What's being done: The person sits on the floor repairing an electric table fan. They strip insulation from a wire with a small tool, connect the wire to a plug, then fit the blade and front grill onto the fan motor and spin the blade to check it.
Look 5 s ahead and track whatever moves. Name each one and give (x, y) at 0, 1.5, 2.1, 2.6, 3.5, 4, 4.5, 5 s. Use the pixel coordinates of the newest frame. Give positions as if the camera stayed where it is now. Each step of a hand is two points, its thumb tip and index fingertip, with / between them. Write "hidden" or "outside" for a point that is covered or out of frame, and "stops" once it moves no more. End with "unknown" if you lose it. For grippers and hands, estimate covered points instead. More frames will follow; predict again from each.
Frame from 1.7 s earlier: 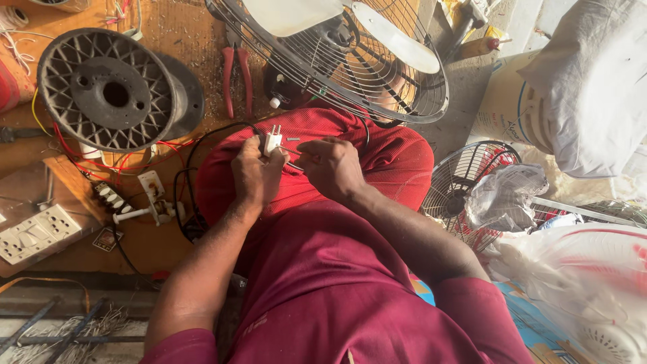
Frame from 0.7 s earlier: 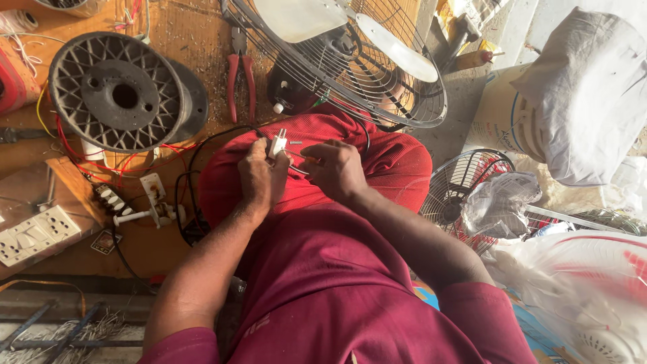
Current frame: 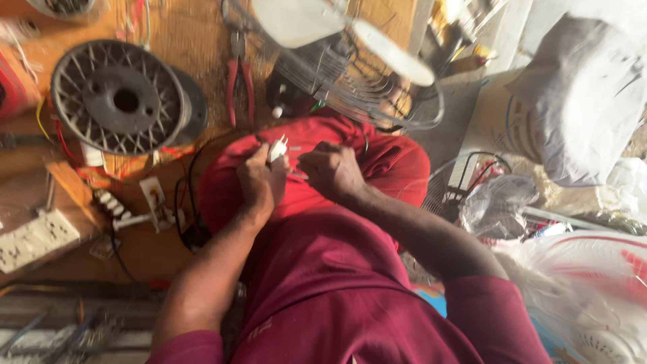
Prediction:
white two-pin plug: (277, 151) (281, 151) (152, 114) (112, 55) (439, 50) outside outside hidden
yellow-handled screwdriver: (296, 167) (295, 162) (352, 182) (376, 202) (383, 223) stops
table fan with three blades and rear grill: (334, 56) (334, 56) (334, 56) (334, 56) (350, 23) (344, 43) (335, 59) (324, 62)
left hand: (285, 140)/(285, 137) (283, 143)/(285, 141) (154, 114)/(154, 104) (105, 60)/(104, 53) (339, 53)/outside (324, 129)/(324, 93) (315, 166)/(316, 109) (305, 177)/(293, 114)
right hand: (286, 158)/(286, 153) (284, 169)/(287, 160) (362, 188)/(358, 178) (370, 190)/(366, 179) (462, 43)/(456, 23) outside outside outside

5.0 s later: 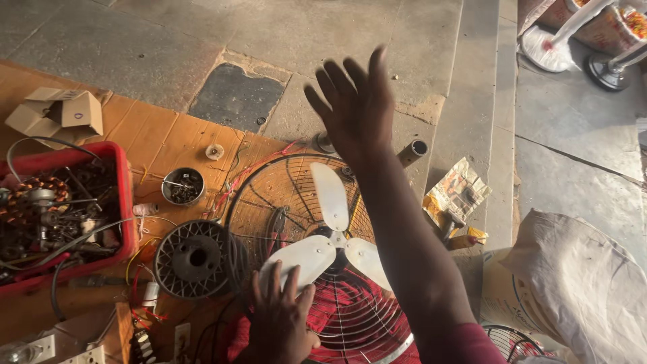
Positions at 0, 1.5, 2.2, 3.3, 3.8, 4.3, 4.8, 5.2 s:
table fan with three blades and rear grill: (336, 248) (311, 253) (260, 238) (290, 241) (311, 266) stops
black front grill with logo cap: (511, 347) (511, 347) (511, 347) outside outside outside outside (332, 288)
left hand: (315, 346)/(311, 284) (228, 312)/(220, 295) (212, 281)/(206, 270) (241, 282)/(227, 266) outside/(425, 328) outside (162, 324)/(175, 233) (175, 248)/(179, 237)
right hand: (381, 67)/(343, 68) (425, 272)/(406, 271) (462, 355)/(460, 350) outside unknown

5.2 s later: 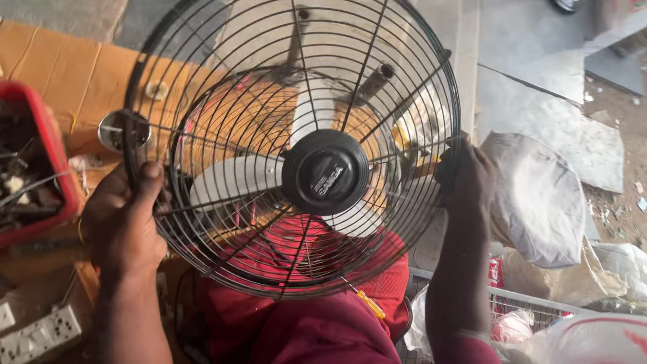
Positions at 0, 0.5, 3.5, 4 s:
black front grill with logo cap: (323, 172) (310, 137) (310, 155) (308, 151)
left hand: (150, 172)/(152, 163) (153, 169)/(153, 165) (229, 261)/(197, 237) (228, 252)/(208, 233)
right hand: (466, 138)/(453, 142) (428, 149)/(415, 150) (390, 132)/(400, 135) (386, 135)/(391, 140)

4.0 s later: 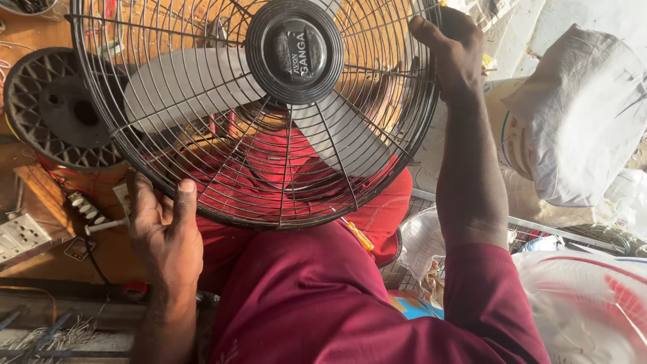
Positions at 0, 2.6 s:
left hand: (188, 182)/(163, 153) (206, 218)/(178, 187)
right hand: (420, 23)/(425, 30) (419, 7)/outside

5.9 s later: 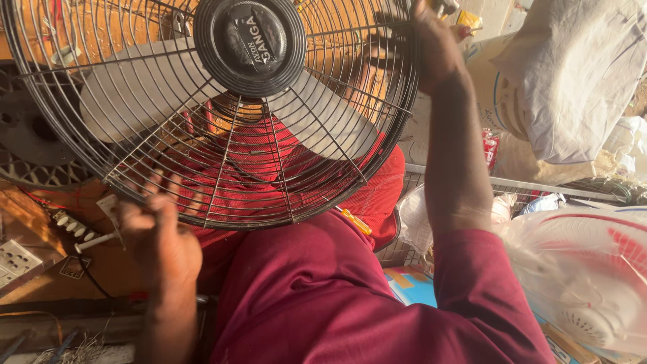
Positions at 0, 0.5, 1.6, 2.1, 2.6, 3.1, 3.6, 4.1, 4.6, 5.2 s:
table fan with three blades and rear grill: (243, 93) (252, 67) (273, 69) (269, 73) (290, 42) (295, 9) outside (291, 3) outside outside
black front grill with logo cap: (249, 42) (259, 34) (286, 46) (283, 51) outside outside outside outside outside outside
white plastic fan gearbox with stem: (109, 217) (109, 217) (109, 217) (109, 217) (109, 217) (109, 217) (106, 217) outside hidden hidden
wooden socket board with bulb: (20, 251) (20, 251) (20, 251) (20, 251) (20, 251) (20, 251) (20, 251) (20, 251) (20, 251) outside
left hand: (161, 193)/(134, 165) (109, 107)/(101, 91) (125, 169)/(116, 156) (113, 149)/(100, 131) (128, 150)/(122, 134) (74, 256)/(69, 261) (114, 205)/(108, 215) outside outside outside/(24, 204)
right hand: outside/(386, 1) (401, 92)/(382, 87) (408, 108)/(404, 99) (409, 107)/(424, 80) (421, 99)/(431, 80) (428, 78)/(415, 63) (433, 77)/(407, 64) (423, 76)/(395, 66) stops

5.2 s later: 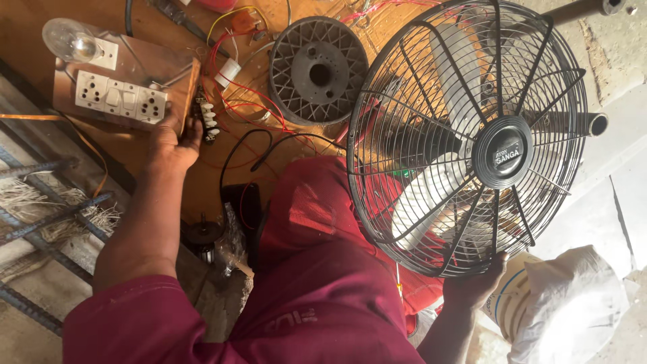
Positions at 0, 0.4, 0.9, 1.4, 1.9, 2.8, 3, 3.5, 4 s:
table fan with three blades and rear grill: (463, 144) (463, 145) (464, 147) (465, 147) (464, 147) (466, 148) (466, 148) (464, 160) (439, 171)
black front grill with logo cap: (502, 153) (502, 153) (503, 152) (503, 154) (502, 153) (505, 153) (505, 153) (501, 162) (467, 181)
wooden socket board with bulb: (123, 89) (110, 77) (42, 48) (57, 54) (57, 54) (57, 54) (57, 54) hidden hidden
switch strip with white buttons: (208, 118) (208, 118) (208, 118) (206, 104) (162, 112) (91, 121) (96, 133) stops
left hand: (169, 76)/(179, 88) (120, 65)/(166, 81) (16, 24)/(35, 27) (227, 99)/(202, 98) (165, 100)/(154, 85) (90, 89)/(83, 92) (180, 114)/(171, 114) (188, 119)/(179, 113) (180, 139)/(178, 132)
right hand: (511, 252)/(489, 232) (511, 253)/(491, 229) (516, 250)/(491, 234) (511, 253)/(486, 227) (511, 254)/(488, 228) (513, 252)/(491, 229) (514, 253)/(492, 236) (504, 259)/(483, 242) (525, 305)/(505, 283)

